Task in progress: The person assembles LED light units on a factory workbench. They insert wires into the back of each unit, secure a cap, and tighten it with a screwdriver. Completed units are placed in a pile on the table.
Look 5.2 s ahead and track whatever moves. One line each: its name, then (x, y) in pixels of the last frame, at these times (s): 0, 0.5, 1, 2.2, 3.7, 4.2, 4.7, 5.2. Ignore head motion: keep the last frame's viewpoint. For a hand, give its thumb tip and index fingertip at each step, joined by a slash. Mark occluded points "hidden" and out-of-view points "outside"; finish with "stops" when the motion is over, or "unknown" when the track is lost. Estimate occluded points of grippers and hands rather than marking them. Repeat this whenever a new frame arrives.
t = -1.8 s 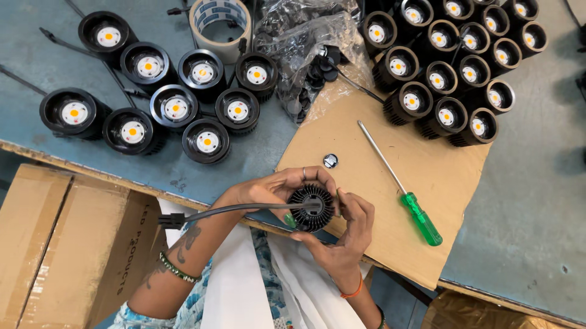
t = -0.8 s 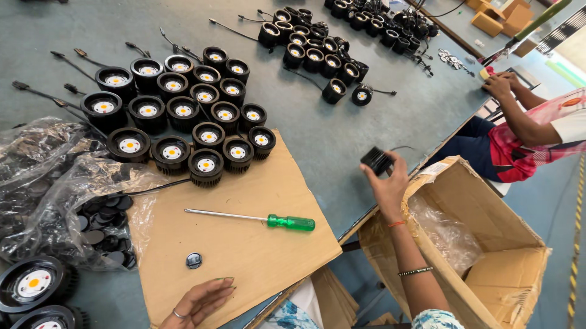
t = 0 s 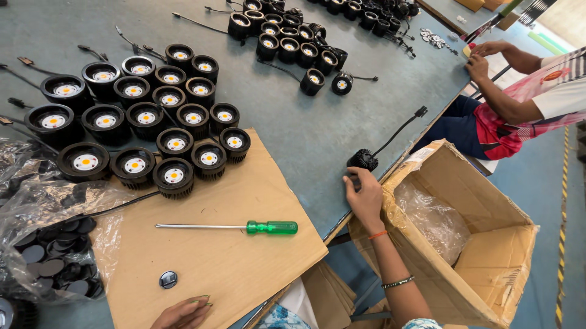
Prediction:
black LED light unit with cable: (312, 81) (312, 81) (305, 86) (182, 304) (206, 307) (182, 315) (182, 314) (187, 309)
left hand: (201, 294)/(214, 290) (179, 294)/(190, 287) (168, 309)/(176, 298) (222, 292)/(177, 264) (262, 326)/(226, 279) (244, 303)/(207, 264) (229, 307)/(197, 272) (228, 311)/(220, 286)
right hand: (346, 177)/(349, 169) (297, 121)/(304, 109) (298, 81)/(307, 70) (226, 255)/(202, 240) (255, 302)/(200, 283) (231, 263)/(194, 226) (245, 310)/(235, 304) (238, 326)/(227, 320)

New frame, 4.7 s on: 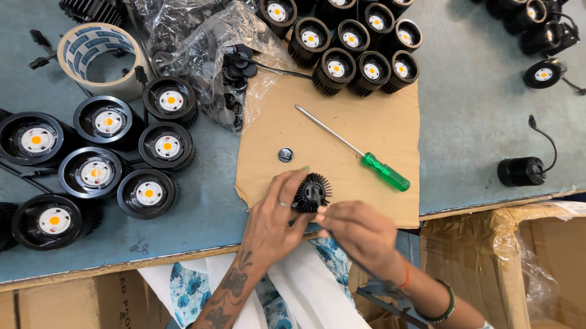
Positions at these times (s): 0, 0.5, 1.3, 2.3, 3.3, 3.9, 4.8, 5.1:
black LED light unit with cable: (310, 193) (308, 194) (308, 195) (314, 188) (313, 185) (319, 182) (322, 188) (322, 188)
small round black cap: (285, 154) (285, 154) (285, 154) (300, 149) (317, 182) (335, 164) (328, 163) (329, 162)
left hand: (309, 215)/(305, 170) (305, 218)/(314, 194) (308, 211)/(305, 211) (307, 206)/(314, 201) (312, 205)/(317, 198) (317, 204)/(322, 198) (333, 213)/(334, 200) (331, 214)/(335, 194)
right hand: (326, 226)/(324, 216) (312, 234)/(310, 223) (342, 220)/(331, 215) (314, 152)/(306, 140) (332, 183)/(319, 169) (349, 161)/(338, 161) (339, 188)/(351, 180) (338, 187)/(353, 180)

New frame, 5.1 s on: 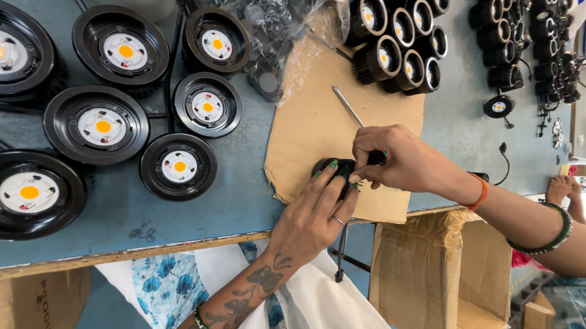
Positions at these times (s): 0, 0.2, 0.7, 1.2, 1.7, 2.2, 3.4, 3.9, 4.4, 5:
black LED light unit with cable: (336, 176) (336, 176) (334, 171) (322, 172) (317, 175) (321, 173) (338, 166) (337, 168) (335, 171) (325, 169)
small round black cap: (375, 157) (372, 150) (353, 159) (336, 166) (348, 164) (357, 165) (353, 166) (351, 170) (346, 172) (334, 168)
green-handled screwdriver: (359, 122) (359, 122) (359, 122) (359, 122) (359, 122) (359, 122) (359, 122) (359, 122) (359, 122) (376, 146)
left hand: (340, 204)/(352, 186) (336, 200)/(348, 182) (326, 193)/(339, 182) (314, 196)/(332, 186) (307, 198)/(324, 187) (313, 199)/(328, 188) (346, 188)/(345, 183) (339, 192)/(345, 186) (335, 192)/(342, 173) (323, 190)/(331, 171)
right hand: (352, 178)/(367, 174) (352, 173)/(362, 164) (353, 153)/(342, 138) (339, 168)/(334, 156) (354, 166)/(350, 154) (363, 175)/(353, 156) (356, 172)/(350, 154) (354, 178)/(351, 162) (348, 181)/(343, 160) (351, 155)/(363, 129)

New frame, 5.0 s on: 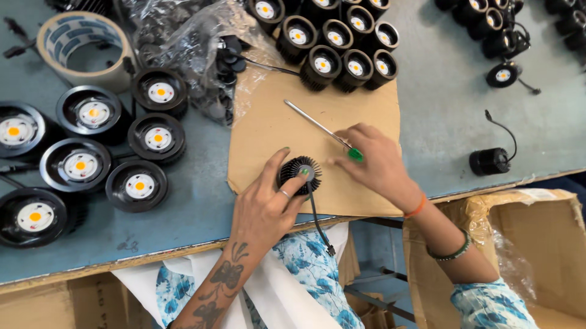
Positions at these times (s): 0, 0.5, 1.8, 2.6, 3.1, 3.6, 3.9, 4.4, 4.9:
black LED light unit with cable: (299, 175) (289, 175) (301, 175) (307, 178) (310, 176) (305, 174) (309, 175) (312, 171) (306, 167)
small round black cap: (307, 173) (297, 173) hidden hidden hidden (312, 172) (315, 170) (319, 168) (305, 161)
green-handled screwdriver: (344, 144) (376, 136) (391, 156) (401, 167) (404, 164) (431, 149) (391, 158) (476, 145) (332, 123)
left hand: (303, 196)/(304, 177) (295, 199)/(293, 177) (306, 181)/(308, 162) (309, 181)/(310, 167) (307, 181)/(311, 168) (309, 200)/(305, 139) (312, 196)/(295, 130) (313, 193)/(301, 132) (305, 188)/(300, 147)
right hand: (331, 159)/(335, 133) (377, 135)/(376, 134) (371, 142)/(351, 171) (363, 156)/(354, 179) (366, 157)/(363, 179) (423, 133)/(397, 164) (362, 145)/(360, 172) (465, 122)/(427, 162) (331, 129)/(342, 136)

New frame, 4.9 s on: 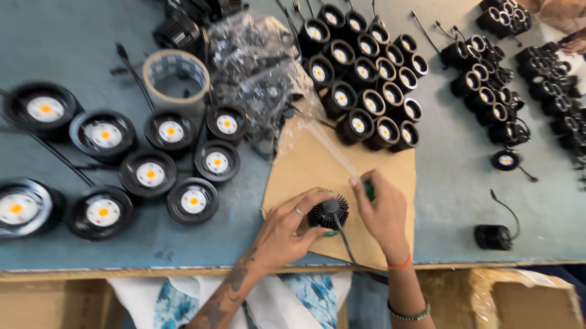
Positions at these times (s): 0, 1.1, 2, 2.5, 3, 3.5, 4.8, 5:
black LED light unit with cable: (328, 211) (441, 107) (422, 102) stops
black LED light unit with cable: (505, 160) (505, 160) (512, 165) (507, 159) (490, 170) (474, 175) (321, 224) (321, 224)
green-handled screwdriver: (354, 175) (334, 195) stops
left hand: (325, 231)/(329, 193) (278, 209)/(281, 192) (257, 205)/(262, 196) unknown
right hand: (354, 181)/(362, 189) (425, 115)/(468, 93) (469, 142)/(502, 137) (481, 147)/(503, 152) (469, 162)/(495, 164) (424, 184)/(462, 153) (323, 223)/(318, 207) (325, 217)/(323, 209)

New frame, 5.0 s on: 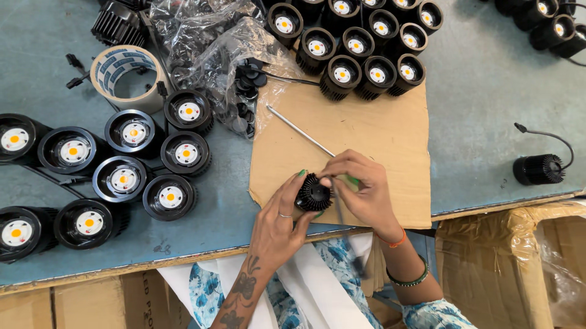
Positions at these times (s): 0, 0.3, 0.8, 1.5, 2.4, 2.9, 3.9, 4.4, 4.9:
left hand: (314, 212)/(300, 172) (314, 212)/(306, 178) (312, 215)/(318, 188) (310, 217)/(320, 195) (305, 206)/(321, 190) (308, 205)/(322, 188) (308, 208)/(314, 190) stops
right hand: (325, 182)/(321, 175) (331, 205)/(328, 197) (326, 227)/(324, 217) (331, 234)/(321, 219) (275, 102)/(270, 95) (251, 98)/(249, 80) (255, 114)/(246, 103) (268, 100)/(262, 92) (334, 120)/(329, 113)

